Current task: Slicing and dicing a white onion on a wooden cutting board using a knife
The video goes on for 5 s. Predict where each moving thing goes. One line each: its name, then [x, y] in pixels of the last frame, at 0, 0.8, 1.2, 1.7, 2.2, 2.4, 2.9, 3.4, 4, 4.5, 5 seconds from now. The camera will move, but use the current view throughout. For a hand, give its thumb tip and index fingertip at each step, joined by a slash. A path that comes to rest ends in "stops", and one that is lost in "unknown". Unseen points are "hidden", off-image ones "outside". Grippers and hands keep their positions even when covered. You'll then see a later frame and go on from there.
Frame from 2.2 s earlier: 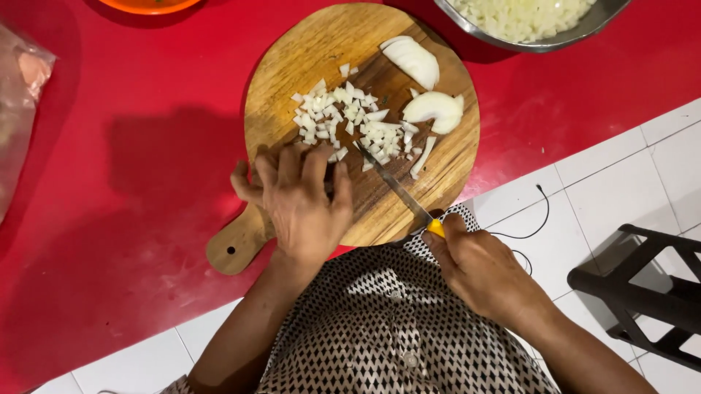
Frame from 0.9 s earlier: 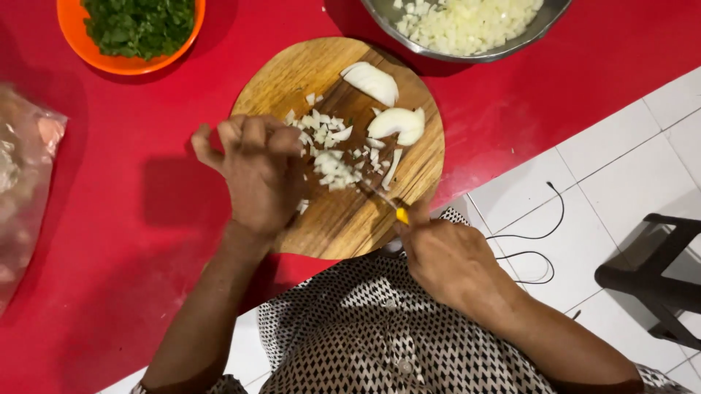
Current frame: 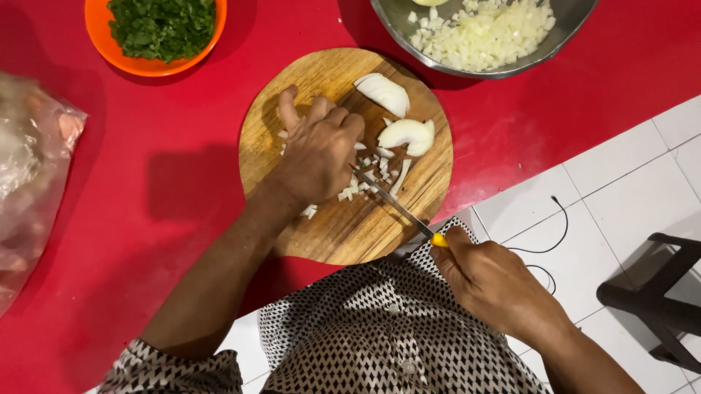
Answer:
knife with yellow handle: [422, 227] [401, 227] [400, 240] [393, 235] [391, 237] [382, 233] [434, 204] [398, 235] [416, 213] [407, 220] [407, 232]
left hand: [331, 153]/[346, 150] [339, 216]/[336, 200] [338, 214]/[334, 213] [333, 226]/[329, 215] [328, 243]/[325, 221] [325, 234]/[326, 222] [320, 176]/[322, 171] [311, 162]/[304, 173] [324, 156]/[336, 147] [352, 204]/[341, 189] [358, 209]/[350, 200]
right hand: [433, 255]/[449, 262] [412, 249]/[423, 246] [414, 268]/[419, 263] [400, 262]/[415, 254] [398, 262]/[411, 255] [388, 257]/[398, 251] [437, 231]/[458, 239] [409, 255]/[407, 238] [426, 233]/[438, 238] [417, 243]/[428, 246] [414, 261]/[427, 260]

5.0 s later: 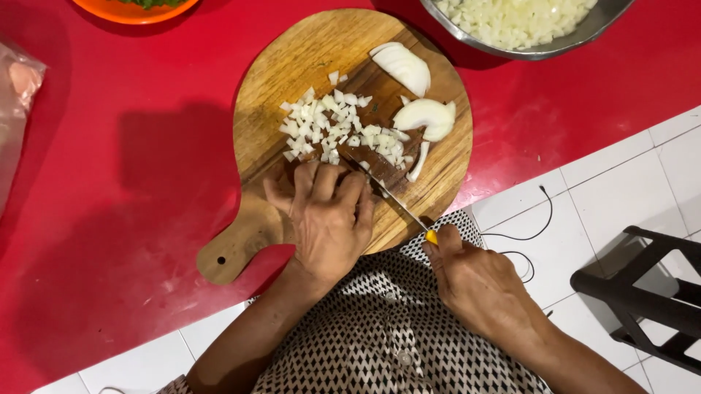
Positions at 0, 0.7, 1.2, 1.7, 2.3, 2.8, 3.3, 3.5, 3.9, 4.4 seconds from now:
knife with yellow handle: [418, 222] [406, 222] [404, 224] [422, 181] [391, 184] [410, 182] [418, 168] [405, 186] [432, 192] [426, 181]
left hand: [370, 196]/[362, 186] [362, 201]/[351, 191] [351, 188]/[353, 195] [332, 158]/[323, 136] [324, 171]/[291, 143] [336, 165]/[340, 148] [381, 207]/[399, 164] [382, 191]/[410, 151] [375, 167]/[391, 115] [363, 186]/[389, 117]
right hand: [425, 253]/[438, 253] [411, 246]/[424, 243] [411, 253]/[417, 243] [423, 216]/[439, 212] [407, 207]/[414, 210] [437, 221]/[424, 208] [421, 199]/[434, 218] [413, 213]/[427, 228] [443, 223]/[454, 214] [438, 210]/[457, 193]

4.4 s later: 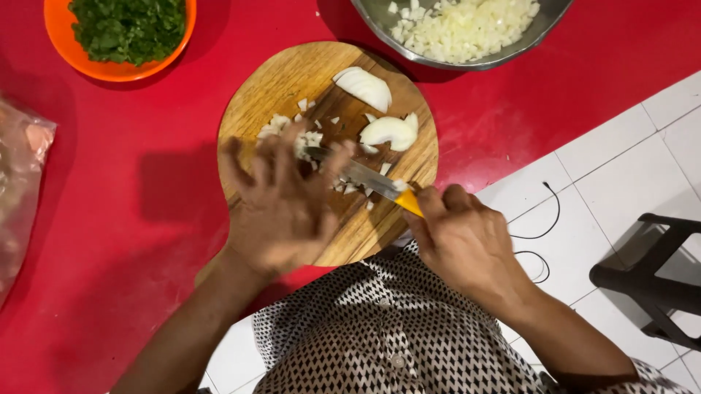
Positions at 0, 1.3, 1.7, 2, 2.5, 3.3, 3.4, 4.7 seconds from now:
knife with yellow handle: [395, 192] [464, 184] [475, 184] [424, 206] [404, 241] [398, 240] [393, 246] [384, 219]
thin white onion strip: [383, 171] hidden hidden [336, 201] [338, 200] [329, 211] [330, 210] [339, 198]
left hand: [331, 202]/[346, 139] [354, 178]/[357, 180] [342, 158]/[319, 164] [315, 208]/[318, 212] [338, 216]/[327, 218] [328, 228]/[316, 225] [325, 230]/[319, 226] [302, 194]/[304, 192]
right hand: [408, 218]/[426, 200] [472, 218]/[488, 221] [481, 213]/[478, 217] [440, 228]/[438, 213] [414, 270]/[424, 266] [406, 267]/[422, 263] [399, 272]/[415, 271] [391, 250]/[400, 239]

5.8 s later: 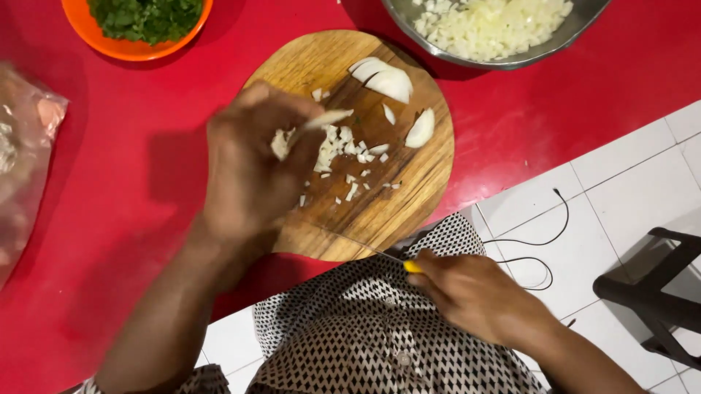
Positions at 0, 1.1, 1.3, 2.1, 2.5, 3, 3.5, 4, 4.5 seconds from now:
knife with yellow handle: [396, 259] [397, 222] [401, 218] [403, 231] [393, 225] [404, 230] [399, 224] [435, 202] [434, 195]
curved white onion slice: [323, 119] [344, 189] [343, 191] [341, 194] [343, 191] [327, 193] [342, 193] stops
left hand: [322, 124]/[324, 118] [343, 203]/[347, 192] [343, 203]/[344, 195] [339, 205]/[337, 194] [342, 202]/[336, 194] [343, 211]/[338, 191] [341, 207]/[338, 195] [370, 206]/[370, 187] [332, 173]/[341, 162]
right hand: [414, 277]/[420, 266] [421, 248]/[413, 224] [409, 248]/[422, 234] [408, 263]/[422, 252] [405, 251]/[410, 242] [408, 260]/[425, 255] [411, 253]/[412, 253] [438, 229]/[462, 223] [443, 221]/[462, 207]

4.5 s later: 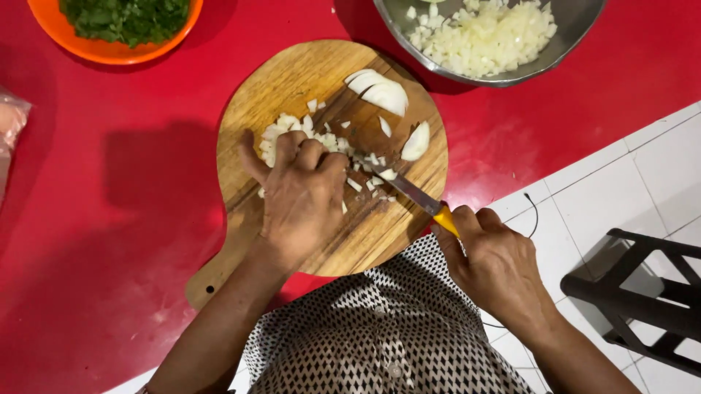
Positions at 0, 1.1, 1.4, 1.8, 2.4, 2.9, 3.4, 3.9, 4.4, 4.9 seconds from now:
knife with yellow handle: [429, 205] [433, 218] [434, 220] [418, 234] [399, 225] [402, 235] [394, 233] [409, 223] [406, 223] [401, 226]
left hand: [328, 183]/[338, 173] [321, 179]/[341, 167] [340, 191]/[336, 169] [333, 194]/[332, 199] [334, 194]/[333, 195] [328, 222]/[333, 203] [318, 226]/[334, 204] [329, 198]/[328, 190] [338, 188]/[330, 186] [338, 187]/[331, 184]
right hand: [438, 231]/[456, 217] [442, 246]/[450, 226] [439, 252]/[452, 238] [424, 262]/[440, 257] [410, 255]/[416, 252] [410, 265]/[424, 258] [405, 260]/[409, 233] [414, 251]/[436, 244] [410, 253]/[428, 246] [406, 255]/[424, 251]

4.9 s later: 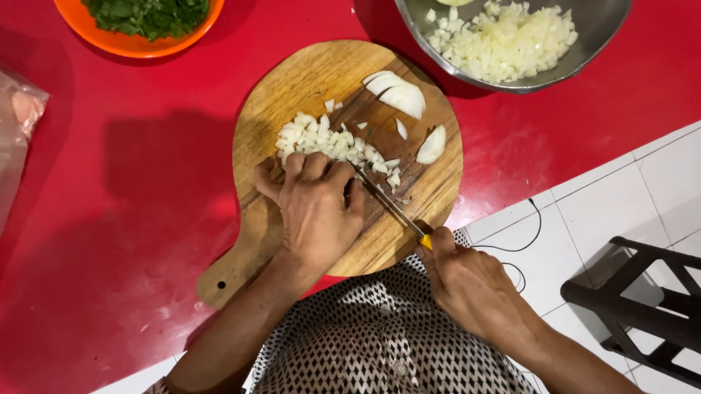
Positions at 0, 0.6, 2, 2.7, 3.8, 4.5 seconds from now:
knife with yellow handle: [414, 227] [403, 212] [411, 232] [410, 238] [416, 227] [413, 222]
curved white onion slice: hidden hidden [345, 202] [357, 194] stops
left hand: [355, 186]/[348, 183] [351, 176]/[350, 178] [338, 222]/[337, 201] [354, 210]/[344, 202] [345, 215]/[352, 199] [353, 211]/[352, 205]
right hand: [419, 255]/[436, 252] [409, 240]/[421, 239] [423, 260]/[429, 251] [416, 268]/[428, 264] [426, 253]/[436, 242] [421, 246]/[431, 239]

